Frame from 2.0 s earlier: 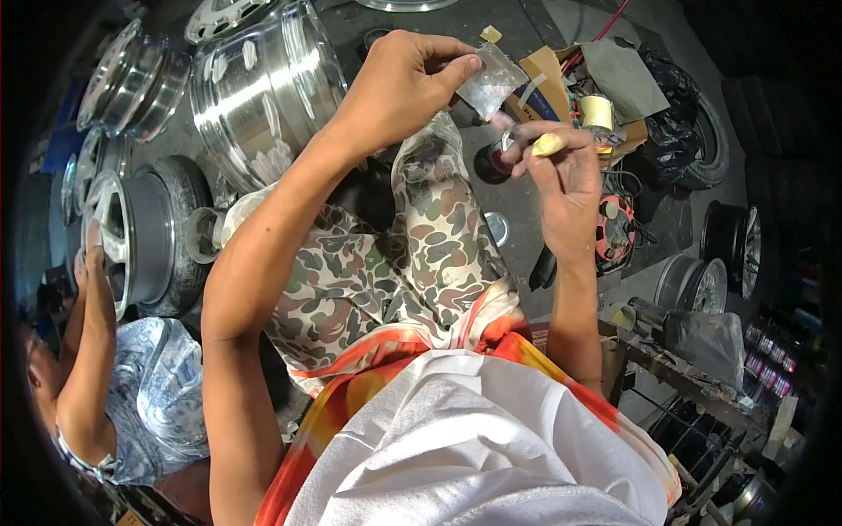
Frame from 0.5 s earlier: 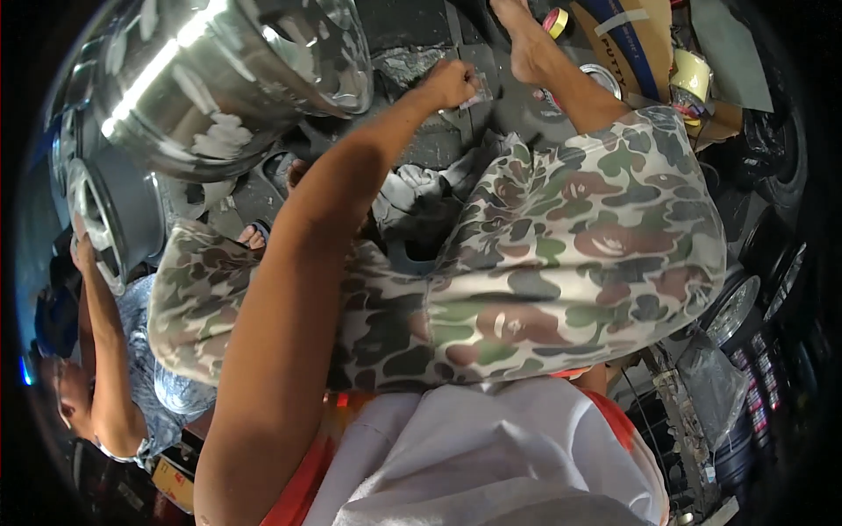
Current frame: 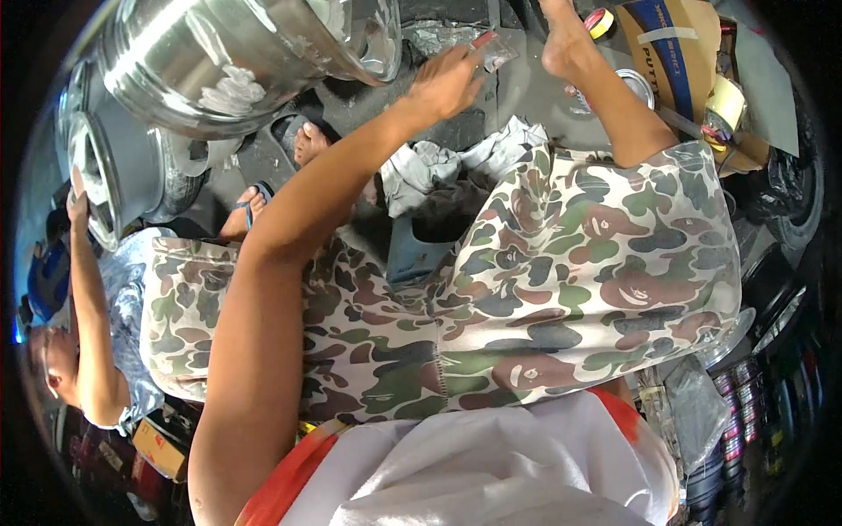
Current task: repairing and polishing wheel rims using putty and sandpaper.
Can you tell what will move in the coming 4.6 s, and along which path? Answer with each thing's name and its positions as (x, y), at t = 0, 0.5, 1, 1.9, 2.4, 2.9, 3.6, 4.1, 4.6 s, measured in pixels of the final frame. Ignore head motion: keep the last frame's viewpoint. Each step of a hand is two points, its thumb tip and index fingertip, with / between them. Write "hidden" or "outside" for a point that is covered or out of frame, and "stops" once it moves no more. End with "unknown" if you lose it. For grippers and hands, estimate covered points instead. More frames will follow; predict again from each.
chrome wheel rim with putty patches: (243, 55) (243, 55) (243, 55) (243, 55) (243, 55) (211, 9) (227, 63) (226, 48) (226, 48)
crumpled light grey rag: (421, 178) (451, 166) (455, 174) (428, 157) stops
left hand: (486, 88)/(487, 64) (446, 149)/(434, 146) (462, 145)/(452, 141) (491, 57)/(488, 53) unknown
right hand: (553, 26)/outside (551, 22)/outside (554, 20)/outside (757, 168)/(770, 131) unknown

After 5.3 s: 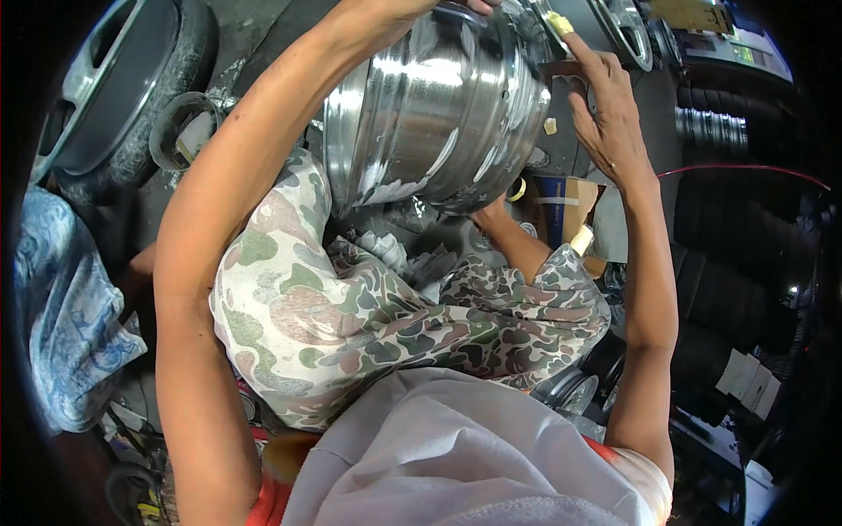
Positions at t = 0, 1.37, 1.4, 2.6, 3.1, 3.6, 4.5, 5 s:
right hand: (580, 91)/(567, 34) (584, 111)/(575, 66) (584, 111)/(577, 66) (607, 74)/(641, 29) (596, 63)/(608, 5) (560, 60)/(527, 6) (582, 69)/(549, 19) (567, 97)/(531, 49)

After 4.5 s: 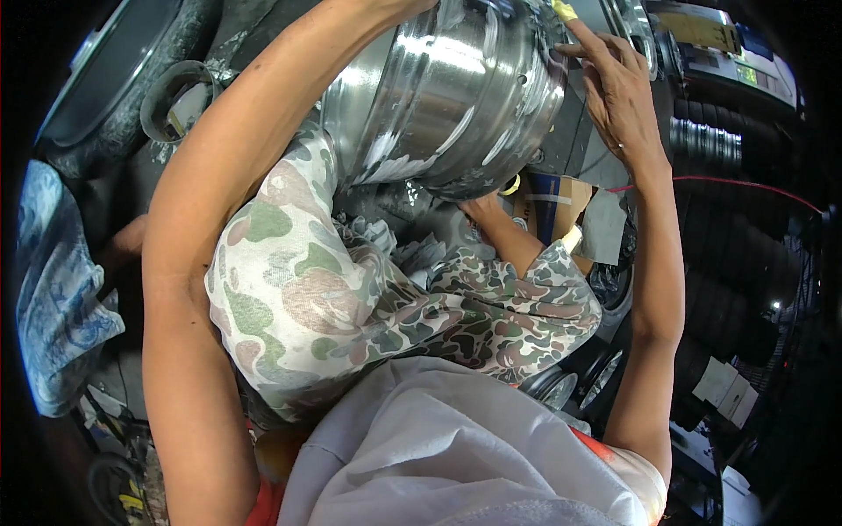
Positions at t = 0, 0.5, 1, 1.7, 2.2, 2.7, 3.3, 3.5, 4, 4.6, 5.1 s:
small metal putty scraper: hidden hidden hidden hidden hidden hidden (552, 6) outside outside outside (546, 13)
left hand: outside outside outside outside outside outside outside outside outside outside (515, 0)/(510, 3)
right hand: (596, 71)/(572, 18) (578, 96)/(552, 45) (587, 88)/(567, 39) (588, 105)/(566, 60) (590, 110)/(568, 69) (599, 121)/(604, 79) (596, 75)/(624, 34) (599, 61)/(621, 16) (567, 41)/outside (566, 48)/(570, 9) (621, 77)/(646, 37)

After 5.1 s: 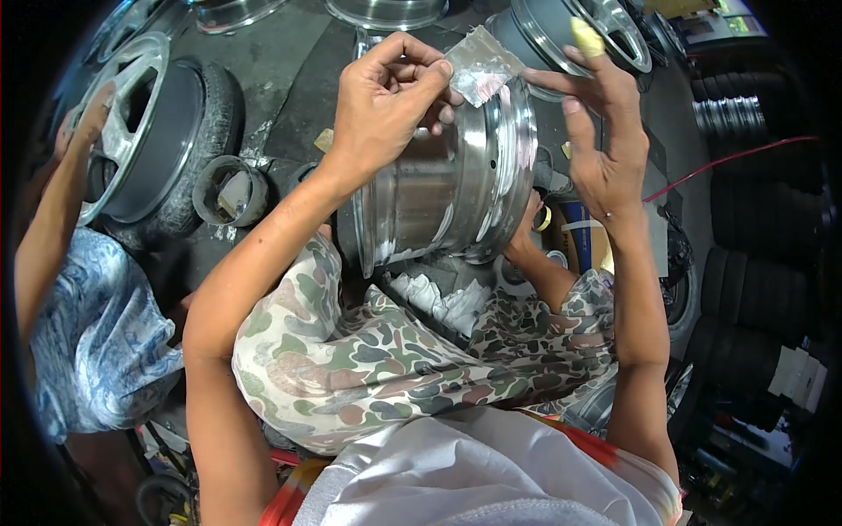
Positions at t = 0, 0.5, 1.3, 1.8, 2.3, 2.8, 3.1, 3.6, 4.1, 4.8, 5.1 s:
small metal putty scraper: (482, 66) (457, 33) (468, 39) (463, 33) (475, 49) (441, 18) (448, 21) (452, 22) stops
left hand: (449, 67)/(449, 69) (423, 44)/(424, 48) (430, 43)/(429, 46) (429, 35)/(427, 40) (445, 51)/(444, 53) (411, 27)/(413, 33) (413, 24)/(417, 27) stops
right hand: (572, 99)/(576, 47) (555, 60)/(549, 12) (534, 81)/(521, 38) (536, 98)/(521, 52) (560, 80)/(555, 24) (541, 45)/outside (505, 40)/(489, 11) (519, 56)/(490, 27) (515, 54)/(494, 33) (499, 34)/(490, 22) (495, 38)/(484, 28)

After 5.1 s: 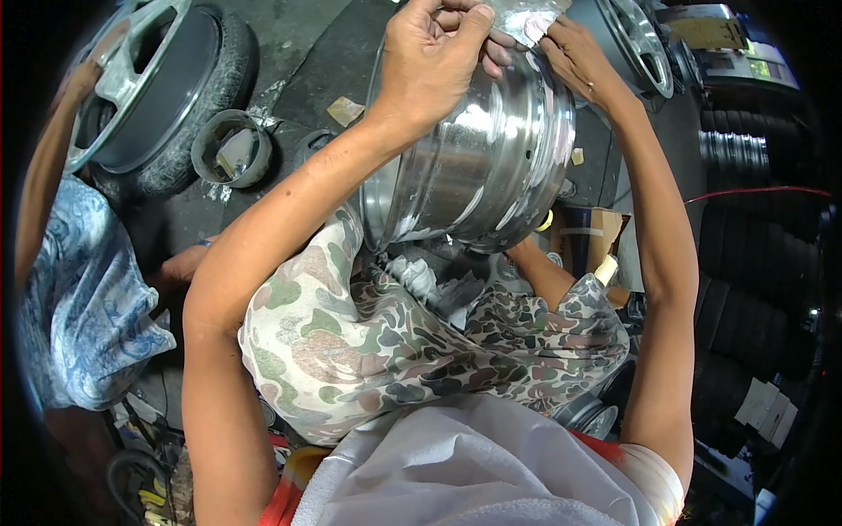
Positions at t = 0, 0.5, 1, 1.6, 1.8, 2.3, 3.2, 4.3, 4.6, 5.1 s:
right hand: (541, 39)/(531, 26) (619, 56)/outside (579, 74)/(570, 36) (576, 86)/(559, 43) (567, 72)/(546, 34) (553, 50)/(540, 24) (556, 58)/(539, 33) (568, 96)/(544, 52) (576, 99)/(563, 59) (575, 114)/(565, 71)

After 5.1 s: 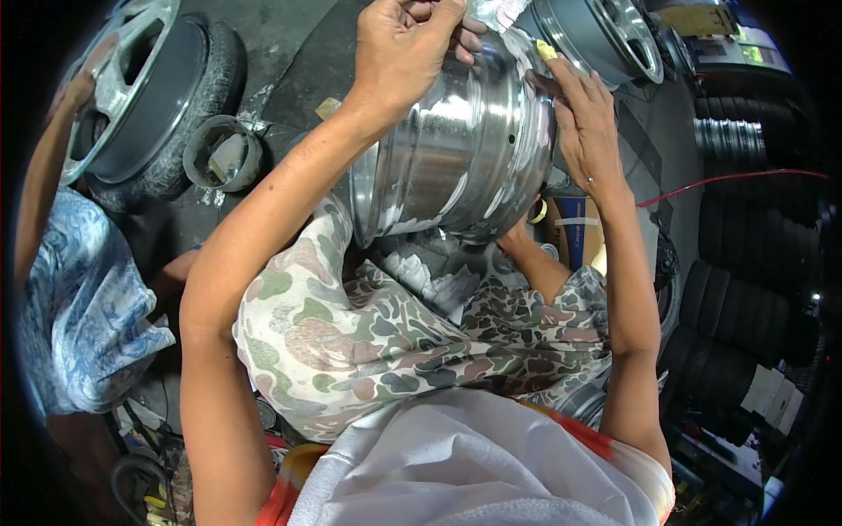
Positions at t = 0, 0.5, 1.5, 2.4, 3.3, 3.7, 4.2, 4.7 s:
small metal putty scraper: (497, 11) (498, 12) (496, 12) (440, 197) (474, 58) (498, 29) (503, 23) (502, 18)
chrome wheel rim with putty patches: (453, 138) (453, 138) (453, 138) (449, 122) (450, 150) stops
left hand: outside/(462, 4) (465, 0)/(463, 5) outside (421, 184)/(414, 188) (432, 35)/(420, 41) (459, 10)/(453, 16) (470, 10)/(467, 17) outside
right hand: (561, 103)/(547, 60) (556, 87)/(539, 44) (560, 55)/(546, 10) (532, 164)/(563, 137) (607, 158)/(640, 116) (574, 101)/(607, 52) (571, 91)/(568, 28) (581, 78)/(553, 27)

